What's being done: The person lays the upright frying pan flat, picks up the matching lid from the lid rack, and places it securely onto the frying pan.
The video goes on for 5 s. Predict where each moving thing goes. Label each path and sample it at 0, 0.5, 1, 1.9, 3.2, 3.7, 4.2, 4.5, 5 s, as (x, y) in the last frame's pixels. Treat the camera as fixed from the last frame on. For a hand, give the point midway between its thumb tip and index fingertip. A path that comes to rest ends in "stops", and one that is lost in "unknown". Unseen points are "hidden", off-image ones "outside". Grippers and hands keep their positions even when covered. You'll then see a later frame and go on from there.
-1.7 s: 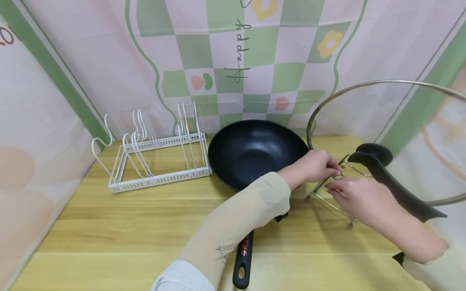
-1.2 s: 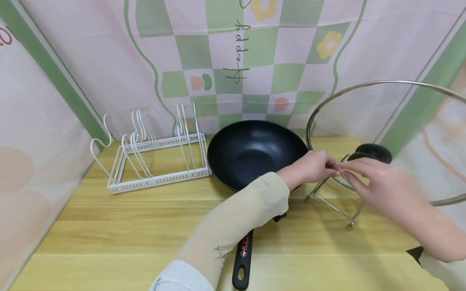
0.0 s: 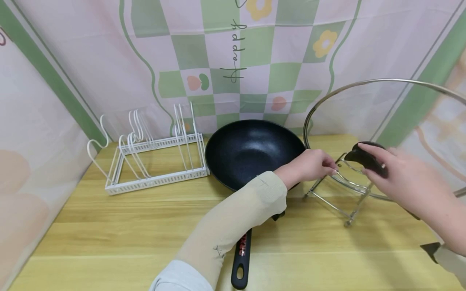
glass pan lid with black handle: (385, 143) (385, 143) (386, 140) (388, 137) (398, 129) (401, 125) (402, 115) (405, 111) (405, 104)
right hand: (371, 158) (371, 160) (373, 157) (379, 154) (389, 147) (392, 143) (396, 134) (398, 125) (398, 118)

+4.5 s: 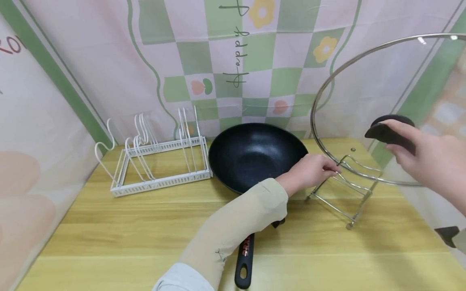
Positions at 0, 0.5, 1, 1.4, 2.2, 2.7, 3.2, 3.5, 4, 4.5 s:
glass pan lid with black handle: (403, 115) (404, 108) (406, 101) (404, 97) (391, 88) (379, 88) (362, 88) (356, 89) (349, 89) hidden
left hand: (348, 174) (347, 173) (347, 173) (346, 166) (325, 143) (296, 125) (282, 129) (278, 126) (270, 127) unknown
right hand: (396, 128) (397, 121) (399, 117) (398, 114) (389, 111) (375, 112) (356, 114) (349, 115) (343, 113) unknown

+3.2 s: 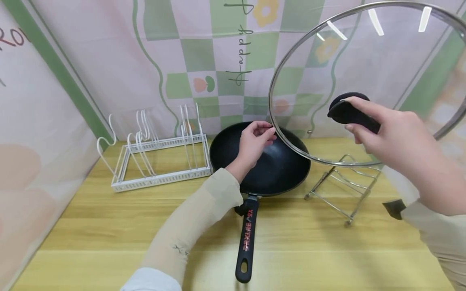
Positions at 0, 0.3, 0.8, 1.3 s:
glass pan lid with black handle: (363, 88) (358, 89) (351, 89) hidden
left hand: (283, 127) (280, 125) (272, 125) unknown
right hand: (358, 114) (351, 114) (345, 112) unknown

